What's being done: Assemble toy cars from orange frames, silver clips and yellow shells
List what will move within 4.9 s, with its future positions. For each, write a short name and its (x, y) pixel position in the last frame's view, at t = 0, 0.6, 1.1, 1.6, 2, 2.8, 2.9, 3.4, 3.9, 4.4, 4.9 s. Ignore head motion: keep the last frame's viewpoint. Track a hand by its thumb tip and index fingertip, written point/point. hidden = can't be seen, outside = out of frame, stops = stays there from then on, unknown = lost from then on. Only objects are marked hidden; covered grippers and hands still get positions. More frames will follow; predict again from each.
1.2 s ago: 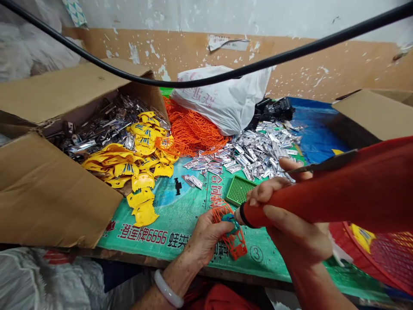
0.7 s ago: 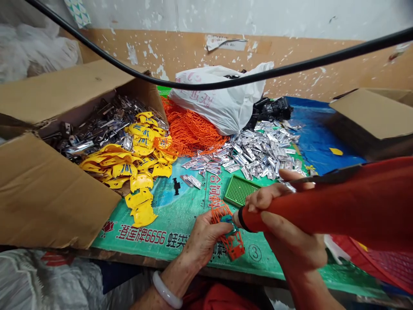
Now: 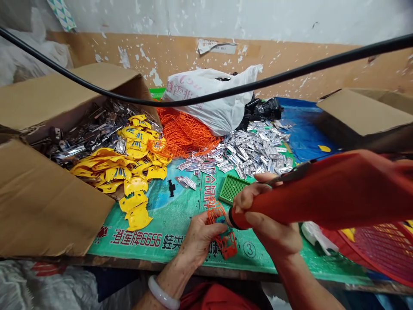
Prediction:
red-orange electric screwdriver: (316, 195) (366, 159) (307, 148) (298, 150) (297, 150) (317, 150) (308, 152) (304, 154) (313, 159) (327, 177) (313, 176)
orange car frame with teal roof: (222, 230) (230, 229) (228, 224) (229, 225) (229, 223) (225, 221) (225, 221) (224, 222) (226, 223) (220, 220) (219, 219)
left hand: (230, 228)/(230, 217) (233, 230)/(232, 214) (231, 225)/(229, 212) (231, 225)/(229, 211) (230, 224)/(229, 211) (226, 217)/(225, 203) (226, 217)/(227, 206) (226, 216)/(226, 213) (226, 216)/(225, 207) (221, 215)/(208, 195) (220, 214)/(203, 193)
right hand: (246, 212)/(258, 179) (288, 173)/(307, 147) (266, 159)/(272, 159) (261, 159)/(268, 155) (260, 159)/(266, 156) (265, 174)/(271, 148) (261, 177)/(267, 148) (258, 182)/(264, 145) (257, 186)/(267, 155) (269, 195)/(283, 160) (255, 195)/(264, 165)

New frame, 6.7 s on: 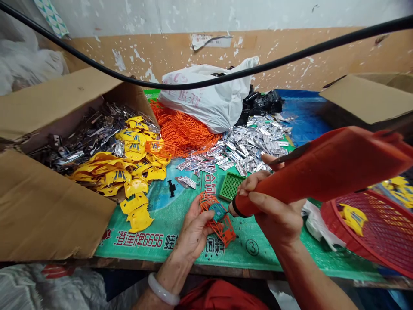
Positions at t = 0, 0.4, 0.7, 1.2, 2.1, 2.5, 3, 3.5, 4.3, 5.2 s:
red-orange electric screwdriver: hidden hidden hidden hidden (359, 124) (304, 140) (301, 141) (301, 142) hidden hidden
left hand: (215, 211)/(208, 194) (215, 212)/(205, 193) (216, 213)/(206, 193) (214, 214)/(205, 192) (216, 212)/(209, 192) (219, 213)/(213, 195) (217, 212)/(215, 201) stops
right hand: (250, 192)/(265, 163) (251, 195)/(267, 163) (252, 195)/(267, 163) (249, 200)/(266, 163) (277, 150)/(281, 151) (259, 155)/(267, 154) (259, 156)/(267, 153) (257, 156)/(267, 150) (276, 185)/(286, 146) (252, 200)/(263, 158)

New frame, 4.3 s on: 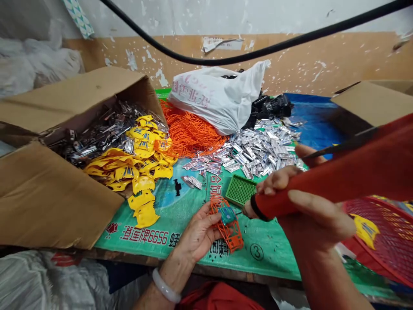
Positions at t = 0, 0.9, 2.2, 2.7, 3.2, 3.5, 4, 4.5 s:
red-orange electric screwdriver: hidden hidden hidden (345, 148) (326, 114) stops
orange car frame with teal roof: (226, 220) (225, 221) (226, 225) (219, 223) (210, 227) (198, 227) (193, 222) (194, 220)
silver clip: (195, 182) (195, 182) (195, 182) (195, 182) (195, 182) (195, 182) (196, 179) (205, 200)
left hand: (224, 214)/(223, 202) (223, 214)/(223, 203) (224, 215)/(227, 206) (215, 216)/(213, 199) (211, 225)/(209, 206) (197, 228)/(196, 207) (188, 214)/(189, 203) (198, 212)/(188, 198)
right hand: (291, 189)/(302, 151) (265, 203)/(277, 161) (257, 222)/(272, 179) (271, 162)/(283, 158) unknown

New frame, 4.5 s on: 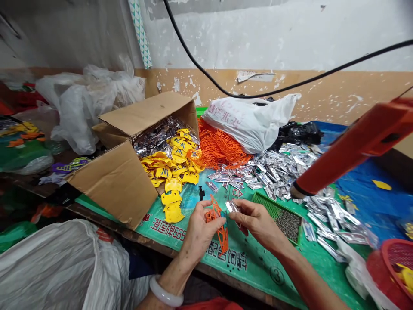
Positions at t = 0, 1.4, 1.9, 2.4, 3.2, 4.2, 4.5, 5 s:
orange car frame with teal roof: (218, 224) (235, 213) (244, 229) (252, 231) (253, 234) stops
silver clip: (232, 208) (237, 221) (240, 237) (253, 248) hidden (260, 271) (261, 269) (264, 272)
left hand: (224, 217)/(214, 204) (232, 231)/(239, 211) (243, 247)/(249, 223) (250, 255)/(262, 240) (257, 261)/(270, 254) (252, 266)/(267, 254) (262, 277)/(269, 252) (276, 293)/(276, 266)
right hand: (228, 212)/(227, 213) (238, 226)/(232, 212) (251, 242)/(241, 230) (265, 251)/(261, 247) (278, 263)/(268, 261) (275, 265)/(268, 266) (275, 268)/(270, 275) (277, 275)/(268, 277)

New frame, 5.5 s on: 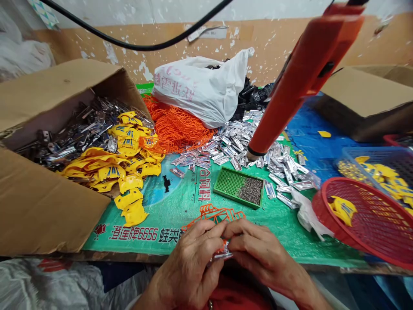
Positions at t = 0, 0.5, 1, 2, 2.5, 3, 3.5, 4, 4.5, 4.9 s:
orange car frame with teal roof: (216, 218) (221, 226) (222, 228) (219, 228) (222, 225) (222, 223) (218, 224) (214, 227) (203, 225) (193, 224)
silver clip: (222, 253) (219, 255) (222, 258) (228, 258) (227, 252) (225, 246) (220, 246) (216, 248) (200, 231) (195, 213)
left hand: (217, 258)/(234, 246) (219, 258)/(226, 255) (222, 261)/(232, 258) (220, 256)/(231, 249) (217, 251)/(222, 239) (208, 244)/(216, 245) (204, 244)/(213, 247) (210, 245)/(215, 255) (211, 230)/(208, 245) (197, 215)/(196, 226)
right hand: (232, 252)/(227, 256) (232, 258)/(233, 267) (234, 258)/(232, 264) (237, 260)/(232, 263) (238, 251)/(226, 247) (239, 245)/(232, 242) (235, 244)/(226, 242) (227, 249)/(223, 253) (208, 228)/(213, 234) (249, 189)/(245, 186)

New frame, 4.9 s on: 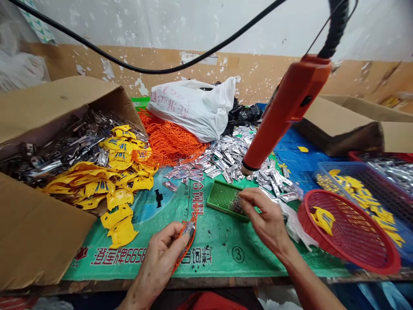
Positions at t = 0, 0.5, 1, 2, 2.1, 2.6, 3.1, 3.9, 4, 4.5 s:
orange car frame with teal roof: (187, 241) (183, 180) (192, 200) (210, 211) (210, 213) (210, 210) (213, 225) (215, 222) (214, 217) (217, 206)
silver clip: (189, 229) (182, 174) (190, 193) (203, 204) (204, 206) (203, 202) (203, 220) (205, 217) (206, 213) (209, 202)
green screw tray: (229, 201) (231, 201) (241, 218) (243, 221) (241, 224) (241, 223) (247, 240) (239, 231) (237, 228) (235, 215)
left hand: (191, 231)/(189, 243) (186, 187)/(188, 191) (193, 194)/(195, 196) (206, 201)/(206, 199) (206, 202)/(206, 200) (204, 200)/(206, 198) (206, 210)/(206, 203) (208, 215)/(208, 208) (209, 214)/(209, 207) (212, 212)/(212, 207)
right hand: (241, 203)/(237, 200) (242, 223)/(248, 186) (252, 236)/(261, 193) (253, 244)/(268, 205) (253, 243)/(268, 204) (252, 247)/(266, 206) (256, 257)/(271, 214) (248, 258)/(265, 216) (246, 257)/(264, 216) (243, 253)/(264, 214)

